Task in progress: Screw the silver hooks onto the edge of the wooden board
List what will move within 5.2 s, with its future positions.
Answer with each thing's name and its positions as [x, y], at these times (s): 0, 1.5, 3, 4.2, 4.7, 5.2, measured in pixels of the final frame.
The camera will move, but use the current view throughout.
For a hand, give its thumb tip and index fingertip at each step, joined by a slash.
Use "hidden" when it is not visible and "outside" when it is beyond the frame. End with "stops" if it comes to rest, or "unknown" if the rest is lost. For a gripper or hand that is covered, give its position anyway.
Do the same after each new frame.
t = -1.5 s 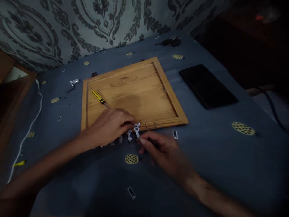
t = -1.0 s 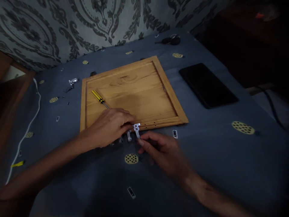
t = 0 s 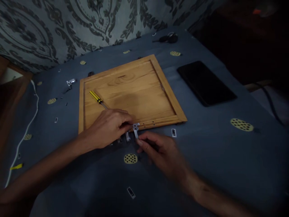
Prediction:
left hand: [131, 126]/[132, 128] [130, 124]/[127, 131] [130, 124]/[126, 130] [87, 116]/[90, 115] [66, 116]/[71, 114] [68, 103]/[67, 102]
right hand: [137, 140]/[136, 146] [138, 138]/[138, 148] [137, 137]/[138, 149] [133, 138]/[137, 148] [127, 142]/[135, 146] [127, 142]/[135, 148]

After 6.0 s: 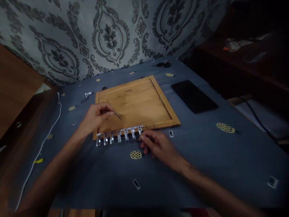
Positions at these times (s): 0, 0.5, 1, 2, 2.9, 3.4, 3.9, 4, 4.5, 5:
left hand: [115, 113]/[113, 113] [138, 125]/[140, 127] [138, 125]/[141, 128] [140, 126]/[139, 128] [142, 128]/[140, 128] unknown

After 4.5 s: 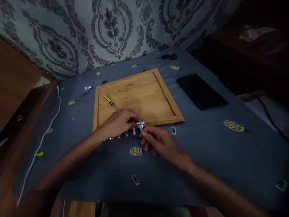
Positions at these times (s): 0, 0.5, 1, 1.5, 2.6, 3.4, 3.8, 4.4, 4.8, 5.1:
yellow and black screwdriver: [111, 103] [111, 103] [111, 103] [113, 104] [121, 108] [139, 116] [139, 117] [140, 114] [140, 113] [138, 115]
left hand: [137, 125]/[139, 124] [136, 123]/[138, 125] [133, 122]/[137, 124] [102, 98]/[107, 95] [112, 94]/[113, 91] [139, 112]/[143, 106] [139, 115]/[144, 109] [144, 107]/[147, 100] [145, 110]/[147, 101] [139, 106]/[144, 102]

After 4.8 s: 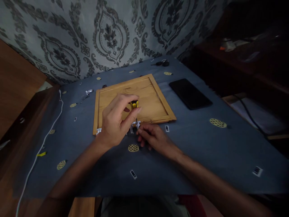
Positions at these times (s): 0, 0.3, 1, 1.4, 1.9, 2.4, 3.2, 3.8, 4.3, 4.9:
left hand: [139, 108]/[141, 100] [134, 105]/[138, 101] [132, 105]/[139, 101] [135, 107]/[139, 104] [140, 110]/[141, 104] [137, 107]/[140, 102] [133, 105]/[139, 100] [131, 104]/[138, 100] [133, 104]/[137, 97] [136, 107]/[140, 101]

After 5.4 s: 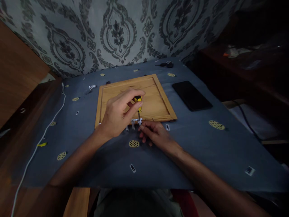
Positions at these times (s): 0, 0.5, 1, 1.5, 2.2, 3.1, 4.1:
left hand: [142, 103]/[146, 96] [138, 99]/[144, 92] [139, 102]/[143, 98] [138, 101]/[142, 97] [141, 102]/[145, 97] [138, 101]/[140, 94] [137, 99]/[139, 95]

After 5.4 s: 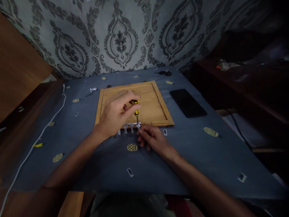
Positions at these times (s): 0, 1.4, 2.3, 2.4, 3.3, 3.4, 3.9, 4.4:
yellow and black screwdriver: [136, 111] [139, 107] [141, 105] [140, 105] [134, 109] [134, 109] [135, 107] [139, 108]
left hand: [140, 105]/[140, 102] [139, 104]/[145, 101] [142, 104]/[146, 97] [141, 105]/[142, 97] [133, 110]/[134, 104] [132, 112]/[133, 104] [133, 109]/[134, 103] [141, 109]/[143, 106]

